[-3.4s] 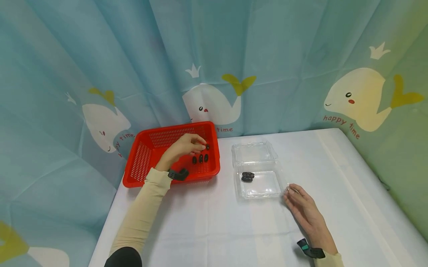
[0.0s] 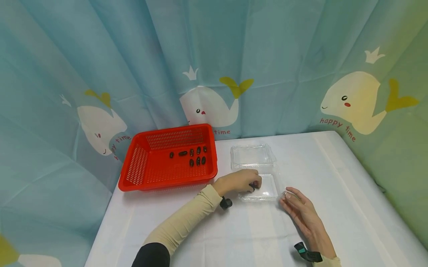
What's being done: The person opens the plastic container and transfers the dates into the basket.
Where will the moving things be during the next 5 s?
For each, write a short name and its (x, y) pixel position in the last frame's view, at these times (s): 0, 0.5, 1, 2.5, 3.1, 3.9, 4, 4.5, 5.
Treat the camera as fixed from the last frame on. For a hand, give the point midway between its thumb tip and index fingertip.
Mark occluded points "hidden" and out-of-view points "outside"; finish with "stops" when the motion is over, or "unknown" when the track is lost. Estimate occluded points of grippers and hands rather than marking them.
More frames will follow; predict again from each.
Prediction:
dark oblong date: (255, 184) (256, 182) (256, 183) (245, 170) (238, 161) (212, 148) (207, 147) (189, 147) (184, 153)
left hand: (256, 190) (258, 188) (259, 189) (251, 173) (243, 159) (214, 144) (209, 143) (189, 143) (183, 148)

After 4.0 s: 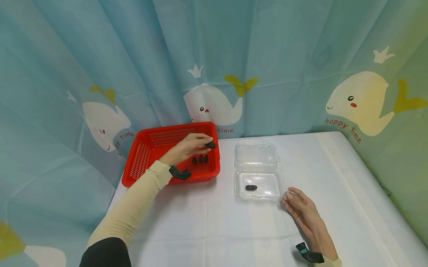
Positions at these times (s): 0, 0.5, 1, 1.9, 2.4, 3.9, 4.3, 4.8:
dark oblong date: (210, 145) (192, 145) (187, 151) (187, 156) (186, 159) stops
left hand: (212, 141) (192, 141) (186, 146) (184, 154) (185, 158) (187, 144) (198, 151) (218, 164)

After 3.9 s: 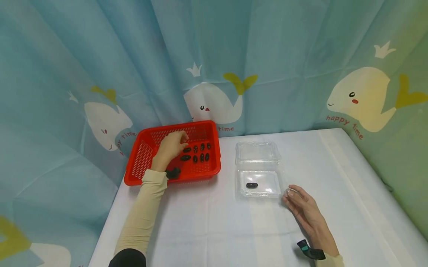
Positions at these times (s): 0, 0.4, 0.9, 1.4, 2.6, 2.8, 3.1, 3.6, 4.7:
dark oblong date: (252, 185) (252, 185) (252, 185) (252, 185) (254, 184) (254, 184) (254, 185) (254, 182) (223, 159)
left hand: (187, 143) (199, 150) (219, 162) (243, 177) (256, 188) (255, 187) (253, 189) (254, 184) (223, 161)

